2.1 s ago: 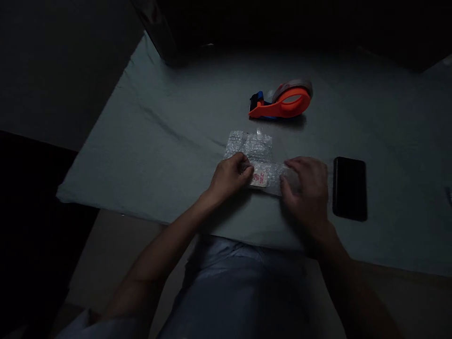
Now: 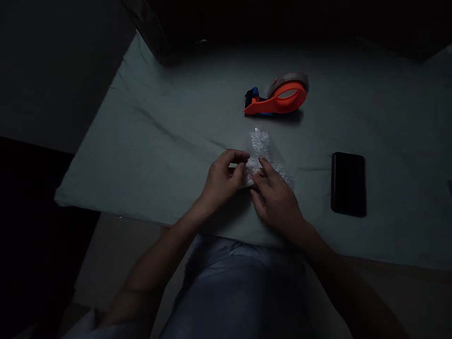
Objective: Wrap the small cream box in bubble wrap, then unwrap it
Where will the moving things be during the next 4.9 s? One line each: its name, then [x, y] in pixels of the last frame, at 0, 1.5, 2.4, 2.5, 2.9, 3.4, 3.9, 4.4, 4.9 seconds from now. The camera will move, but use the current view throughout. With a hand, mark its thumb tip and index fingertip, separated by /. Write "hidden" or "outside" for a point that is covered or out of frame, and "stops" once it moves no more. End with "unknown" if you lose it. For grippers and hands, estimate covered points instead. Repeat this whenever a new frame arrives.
clear bubble wrap sheet: [261, 158] [262, 164] [254, 158] [254, 161] [255, 153] [257, 155] [256, 158] [252, 154] [252, 155]
left hand: [242, 164]/[249, 159] [256, 186]/[261, 180] [250, 184]/[258, 182] [249, 183]/[256, 179] [249, 181]/[265, 159] [250, 178]/[265, 153] [249, 174]/[259, 155] [250, 152]/[249, 158] [248, 146]/[242, 141]
right hand: [254, 189]/[250, 176] [273, 177]/[283, 165] [260, 185]/[257, 165] [260, 187]/[255, 166] [261, 191]/[250, 176] [261, 190]/[251, 180] [259, 197]/[248, 186] [265, 174]/[250, 164] [248, 166]/[247, 154]

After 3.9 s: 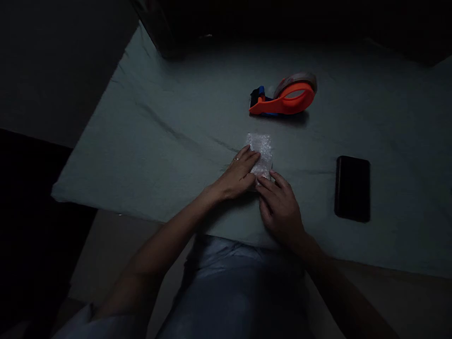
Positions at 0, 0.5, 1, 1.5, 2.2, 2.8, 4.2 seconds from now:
small cream box with red logo: hidden hidden hidden [257, 177] [261, 206] hidden hidden
clear bubble wrap sheet: [261, 159] [256, 155] [256, 156] [256, 171] [259, 204] [248, 197] [247, 209]
left hand: [252, 176]/[263, 157] [254, 153]/[252, 158] [251, 146]/[245, 141] [254, 151]/[255, 146] [265, 225]/[264, 179] [258, 213]/[257, 182] [250, 219]/[259, 189]
right hand: [263, 199]/[251, 188] [269, 176]/[254, 165] [252, 167]/[251, 155] [261, 186]/[256, 163] [277, 197]/[275, 182] [262, 218]/[256, 207] [264, 215]/[251, 209]

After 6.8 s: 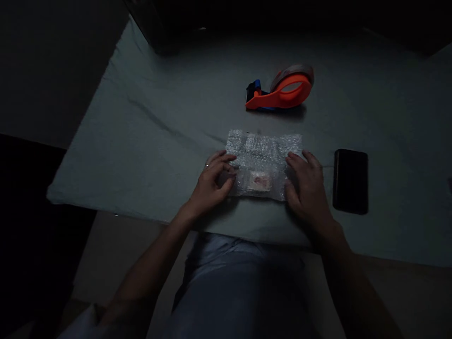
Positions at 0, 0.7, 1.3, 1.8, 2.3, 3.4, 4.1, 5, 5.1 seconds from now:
small cream box with red logo: [260, 181] [260, 181] [260, 182] [318, 186] [307, 180] [259, 178] stops
clear bubble wrap sheet: [261, 167] [261, 186] [255, 179] [256, 177] [257, 180] [259, 170] [255, 160] stops
left hand: [233, 178]/[234, 176] [242, 219]/[245, 219] [268, 238]/[283, 228] [266, 231]/[277, 221] [269, 231]/[279, 222] [260, 215]/[259, 208] [248, 166]/[246, 167] [235, 171]/[225, 176] [239, 170]/[229, 169]
right hand: [288, 182]/[284, 159] [292, 226]/[286, 224] [264, 193]/[262, 185] [319, 196]/[327, 192] [305, 195]/[313, 187] [290, 202]/[289, 205] [273, 189]/[267, 179] [261, 194]/[248, 175] [262, 194]/[248, 176]

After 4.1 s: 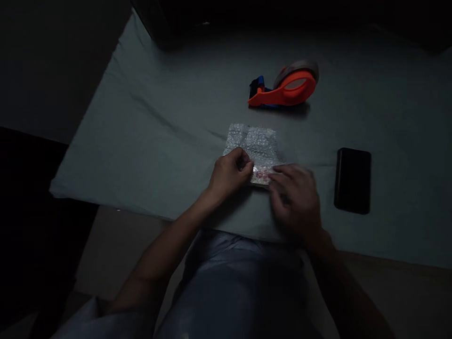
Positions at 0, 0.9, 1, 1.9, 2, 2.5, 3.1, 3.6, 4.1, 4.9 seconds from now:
clear bubble wrap sheet: [257, 156] [257, 158] [258, 158] [272, 156] [270, 157] [274, 164] [260, 155] [259, 160] [263, 160] [264, 165]
left hand: [250, 163]/[248, 163] [236, 167]/[226, 172] [241, 166]/[230, 165] [255, 165]/[267, 151] [255, 164]/[263, 155] [262, 185]/[266, 181] [266, 185]/[270, 180] [252, 167]/[259, 164] [262, 155]/[259, 159] [264, 153]/[268, 150]
right hand: [275, 186]/[269, 176] [262, 191]/[250, 172] [263, 192]/[249, 173] [269, 193]/[262, 170] [269, 192]/[258, 173] [302, 183]/[317, 165] [269, 176]/[264, 167] [266, 182]/[260, 172] stops

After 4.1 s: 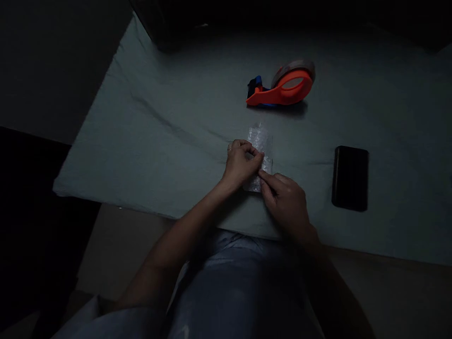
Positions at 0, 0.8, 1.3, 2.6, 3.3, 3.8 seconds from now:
clear bubble wrap sheet: [261, 158] [261, 163] [265, 180] [256, 179] [252, 181] [257, 180]
left hand: [260, 153]/[257, 157] [261, 151]/[266, 148] [252, 182]/[276, 171] [254, 175]/[261, 173] [250, 179]/[254, 175] [246, 190]/[256, 176]
right hand: [263, 182]/[256, 173] [264, 182]/[256, 171] [264, 186]/[261, 194] [265, 180]/[264, 169] [266, 182]/[253, 181] [265, 189]/[246, 186]

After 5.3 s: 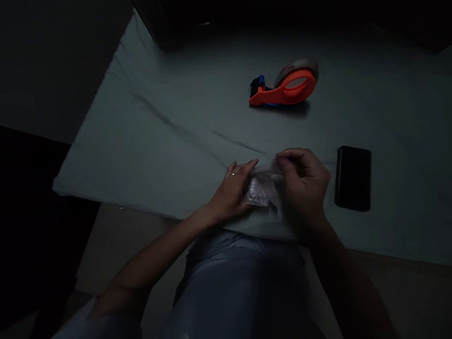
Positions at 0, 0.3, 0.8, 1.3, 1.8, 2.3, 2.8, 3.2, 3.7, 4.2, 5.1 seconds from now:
small cream box with red logo: hidden hidden [260, 179] [260, 179] [260, 179] [260, 179] [298, 169] [308, 176] [270, 169] [266, 173] [266, 174]
clear bubble wrap sheet: [261, 187] [257, 174] [262, 164] [261, 165] [265, 178] [259, 180] [256, 175] [248, 167] [261, 170] [263, 169] [268, 157]
left hand: [260, 199]/[259, 159] [261, 197]/[244, 159] [242, 179]/[247, 157] [225, 184]/[232, 163] [242, 196]/[238, 206] [252, 222]/[257, 215] [254, 224]/[265, 211] [252, 215]/[260, 206] [266, 224]/[273, 215] [260, 224]/[272, 214] [259, 165]/[261, 165]
right hand: [280, 157]/[276, 155] [292, 170]/[298, 157] [284, 178]/[290, 159] [294, 187]/[284, 171] [293, 201]/[282, 210] [279, 200]/[277, 201] [296, 181]/[302, 175] [305, 187]/[313, 178] [275, 182]/[274, 173] [271, 183]/[267, 174] [295, 171]/[299, 154]

